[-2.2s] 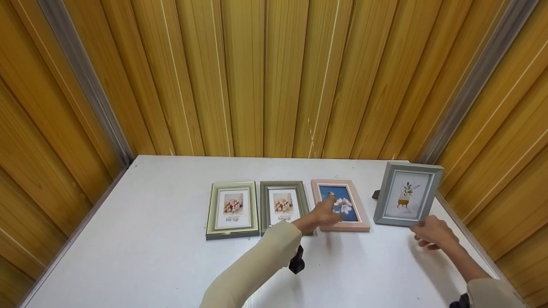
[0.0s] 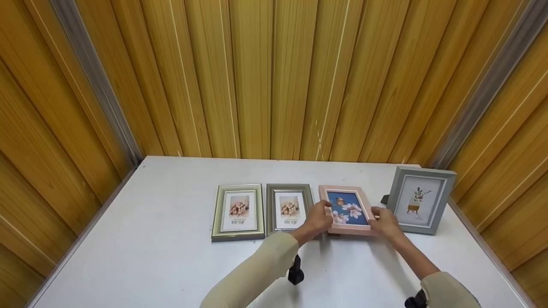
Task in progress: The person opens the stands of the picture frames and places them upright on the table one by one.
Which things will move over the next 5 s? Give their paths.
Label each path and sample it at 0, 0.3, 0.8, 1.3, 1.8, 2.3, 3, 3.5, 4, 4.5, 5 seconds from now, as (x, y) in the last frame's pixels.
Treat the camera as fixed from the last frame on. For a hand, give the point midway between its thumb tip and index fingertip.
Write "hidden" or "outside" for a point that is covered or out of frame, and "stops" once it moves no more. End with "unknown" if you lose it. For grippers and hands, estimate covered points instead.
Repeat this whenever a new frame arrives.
pink picture frame with bird and blossom print: (346, 208) (347, 205) (335, 203) (326, 206) (328, 206) (328, 199) (330, 201) (336, 204) (335, 204) (327, 202) (332, 197)
left hand: (335, 216) (329, 212) (316, 210) (306, 215) (314, 212) (326, 206) (324, 213) (310, 205) (311, 206) (318, 200) (316, 201)
right hand: (376, 217) (376, 214) (365, 214) (353, 222) (347, 224) (337, 222) (332, 227) (336, 227) (338, 228) (341, 224) (355, 213)

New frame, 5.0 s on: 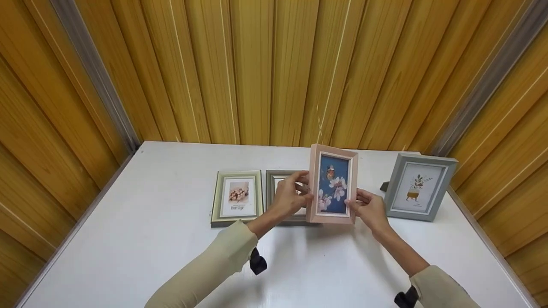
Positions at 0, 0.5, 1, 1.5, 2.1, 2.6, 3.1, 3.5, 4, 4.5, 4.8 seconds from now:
pink picture frame with bird and blossom print: (332, 184) (344, 177) (351, 174) (354, 177) stops
left hand: (316, 187) (325, 183) (334, 182) (340, 187) (337, 191) (296, 200) (285, 202) (283, 204) (282, 198) (277, 198) (276, 197)
right hand: (354, 199) (369, 189) (375, 190) (378, 193) (384, 196) (370, 215) (329, 215) (318, 213) (318, 214) (324, 211) (324, 213)

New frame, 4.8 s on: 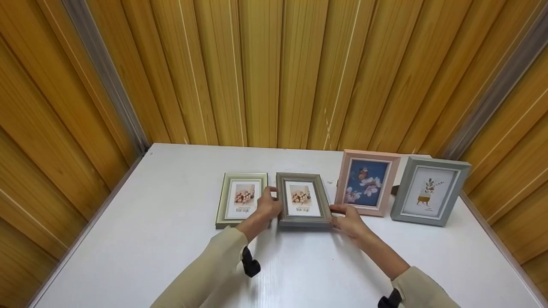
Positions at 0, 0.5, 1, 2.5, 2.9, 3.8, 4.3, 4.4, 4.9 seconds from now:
dark silver picture frame with bouquet print: (302, 199) (301, 194) (299, 193) (317, 189) (321, 188) (323, 189) (325, 190) (323, 188) (311, 186)
left hand: (284, 199) (281, 202) (279, 201) (319, 201) (322, 208) (308, 199) (293, 190) (294, 189) (305, 191)
right hand: (333, 217) (331, 212) (328, 208) (317, 214) (318, 212) (322, 212) (324, 214) (323, 216) (329, 209)

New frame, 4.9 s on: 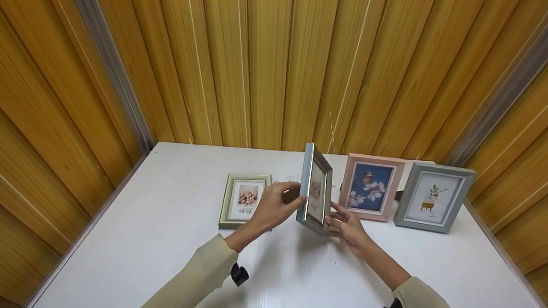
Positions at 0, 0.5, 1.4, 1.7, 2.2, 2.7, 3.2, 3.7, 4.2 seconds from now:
dark silver picture frame with bouquet print: (315, 189) (307, 187) (307, 179) stops
left hand: (309, 194) (288, 200) (286, 193) (286, 192) (284, 194) (250, 196) (230, 198) (233, 208) (225, 206)
right hand: (332, 212) (335, 204) (334, 197) (334, 198) (336, 203) (319, 220) (283, 215) (274, 216) (276, 213)

